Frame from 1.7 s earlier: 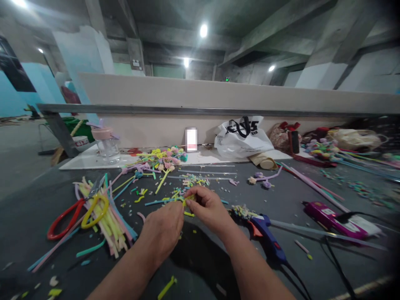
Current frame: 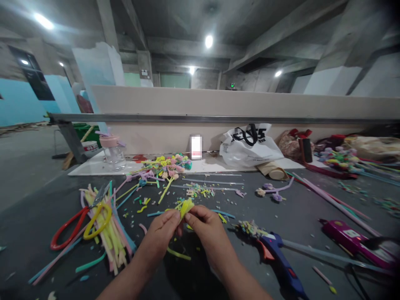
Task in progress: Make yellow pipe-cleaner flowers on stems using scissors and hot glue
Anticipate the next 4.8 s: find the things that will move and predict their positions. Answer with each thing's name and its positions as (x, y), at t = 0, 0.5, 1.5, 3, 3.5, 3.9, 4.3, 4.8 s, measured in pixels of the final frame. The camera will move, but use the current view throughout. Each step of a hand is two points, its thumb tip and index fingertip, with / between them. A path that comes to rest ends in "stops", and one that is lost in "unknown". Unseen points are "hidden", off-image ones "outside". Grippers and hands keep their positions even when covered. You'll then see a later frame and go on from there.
yellow pipe-cleaner flower with stem: (186, 208) (186, 207) (188, 207) (189, 209) (188, 210) (186, 209) (184, 208) (162, 195)
left hand: (179, 211)/(181, 232) (184, 213)/(178, 234) (186, 215)/(180, 235) (189, 217)/(180, 236) (190, 219)/(180, 237) (188, 219)/(178, 236) (187, 215)/(183, 228) (165, 203)/(168, 205)
right hand: (187, 215)/(181, 219) (185, 216)/(181, 223) (185, 215)/(184, 225) (188, 216)/(186, 224) (187, 217)/(183, 222) (186, 217)/(181, 225) (184, 217)/(179, 228) (202, 201)/(197, 201)

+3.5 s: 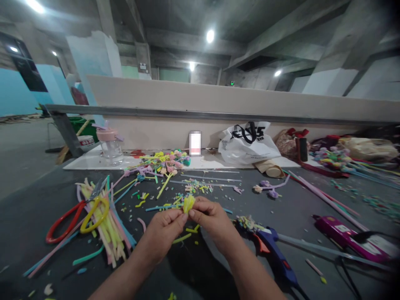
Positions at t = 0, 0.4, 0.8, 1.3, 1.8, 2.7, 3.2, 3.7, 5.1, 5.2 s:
yellow pipe-cleaner flower with stem: (188, 204) (186, 204) (183, 203) (161, 190) (171, 189) (175, 197) (175, 199) (177, 199) (184, 205) (184, 205)
blue hot glue gun: (267, 242) (267, 242) (267, 242) (267, 242) (267, 242) (267, 242) (267, 244) (254, 237) (225, 236) (225, 236)
left hand: (189, 213)/(179, 231) (188, 213)/(177, 230) (186, 209)/(182, 222) (164, 197)/(167, 200) (172, 194)/(175, 200) (174, 204)/(177, 210) (174, 207)/(176, 211) (175, 207)/(178, 213) (180, 215)/(172, 229) (180, 215)/(172, 229)
right hand: (187, 211)/(182, 216) (186, 212)/(181, 219) (184, 211)/(179, 222) (201, 196)/(196, 196) (198, 205)/(190, 201) (207, 232)/(196, 224) (275, 263)/(272, 249) (264, 250)/(256, 251) (217, 257)/(213, 243) (217, 256)/(214, 244)

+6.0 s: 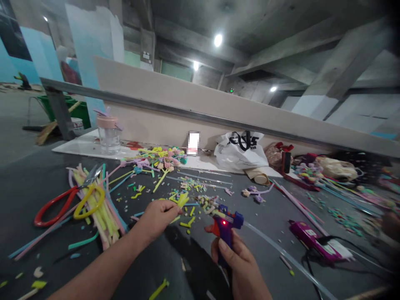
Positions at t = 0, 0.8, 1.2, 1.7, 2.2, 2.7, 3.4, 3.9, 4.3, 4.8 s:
yellow pipe-cleaner flower with stem: (182, 202) (170, 187) (170, 189) (170, 189) (177, 195) (177, 196) (182, 205) (182, 209) (182, 211) (186, 210)
blue hot glue gun: (225, 223) (244, 231) (254, 233) (249, 236) (247, 230) stops
left hand: (180, 208)/(179, 219) (170, 194)/(171, 199) (171, 196)/(172, 201) (171, 195)/(173, 201) (177, 201)/(179, 208) (178, 200)/(180, 209) (180, 211)/(168, 223) (180, 216)/(171, 226) (179, 217)/(170, 225) (180, 214)/(169, 224)
right hand: (219, 237)/(212, 229) (244, 229)/(236, 229) (255, 230)/(247, 229) (253, 237)/(263, 256) (190, 225)/(184, 223) (195, 205)/(191, 204) (193, 205)/(190, 210) (193, 209)/(189, 212) (192, 210)/(187, 215) (209, 196)/(214, 202)

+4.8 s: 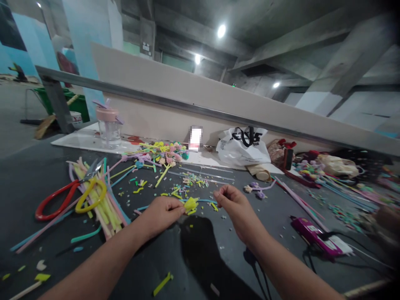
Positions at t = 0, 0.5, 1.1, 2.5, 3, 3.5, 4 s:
yellow pipe-cleaner flower with stem: (190, 206) (190, 206) (181, 189) (189, 201) (189, 202) (189, 202) (191, 205)
short yellow pipe-cleaner piece: hidden hidden (195, 207) (198, 204) (196, 201) (198, 201) (200, 201)
left hand: (184, 209)/(174, 220) (186, 209)/(175, 221) (178, 193)/(179, 203) (185, 202)/(186, 214) (186, 204)/(186, 217) stops
right hand: (214, 192)/(219, 198) (197, 198)/(204, 194) (201, 207)/(195, 206) (205, 203)/(201, 207) (200, 204)/(196, 212) (205, 200)/(201, 206) (207, 199)/(204, 203)

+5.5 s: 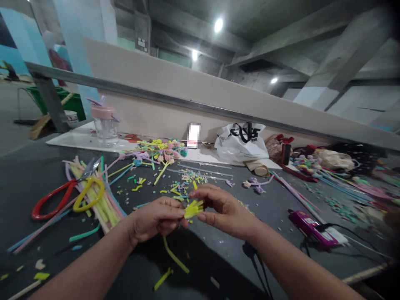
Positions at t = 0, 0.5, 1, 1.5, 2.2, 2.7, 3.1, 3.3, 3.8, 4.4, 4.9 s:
yellow pipe-cleaner flower with stem: (193, 210) (192, 211) (194, 210) (193, 210) (194, 208) (178, 178) (175, 176) (178, 174) (182, 177) (196, 174) (196, 173)
left hand: (185, 211)/(185, 226) (187, 212)/(186, 228) (187, 213)/(188, 226) (187, 217)/(189, 227) (186, 216)/(188, 227) (174, 186)/(177, 196) (171, 182)/(173, 194) (173, 181)/(178, 190) (176, 188)/(176, 196) (185, 189)/(182, 194) (181, 189)/(181, 188)
right hand: (199, 216)/(190, 197) (198, 213)/(194, 204) (200, 217)/(191, 203) (201, 215)/(189, 203) (199, 213)/(189, 204) (191, 182)/(186, 183) (176, 178)/(175, 195) (180, 181)/(173, 190) (179, 186)/(175, 196) (191, 179)/(187, 184) (191, 178)/(186, 184)

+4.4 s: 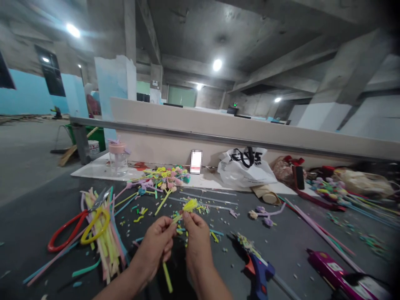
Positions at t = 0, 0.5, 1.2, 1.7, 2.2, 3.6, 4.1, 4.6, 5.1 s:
yellow pipe-cleaner flower with stem: (189, 207) (189, 205) (177, 210) (175, 210) (173, 212) stops
left hand: (179, 222)/(177, 228) (174, 223)/(175, 221) (178, 216)/(176, 215) (178, 212)/(174, 215) (176, 214)/(174, 215) (176, 215)/(173, 218) (177, 212)/(171, 216) stops
right hand: (184, 212)/(181, 217) (184, 211)/(180, 216) (178, 220)/(175, 228) (176, 221)/(174, 230) (172, 222)/(172, 232) (175, 216)/(175, 223) (174, 218)/(175, 217) (174, 218)/(174, 218) (174, 218)/(173, 225)

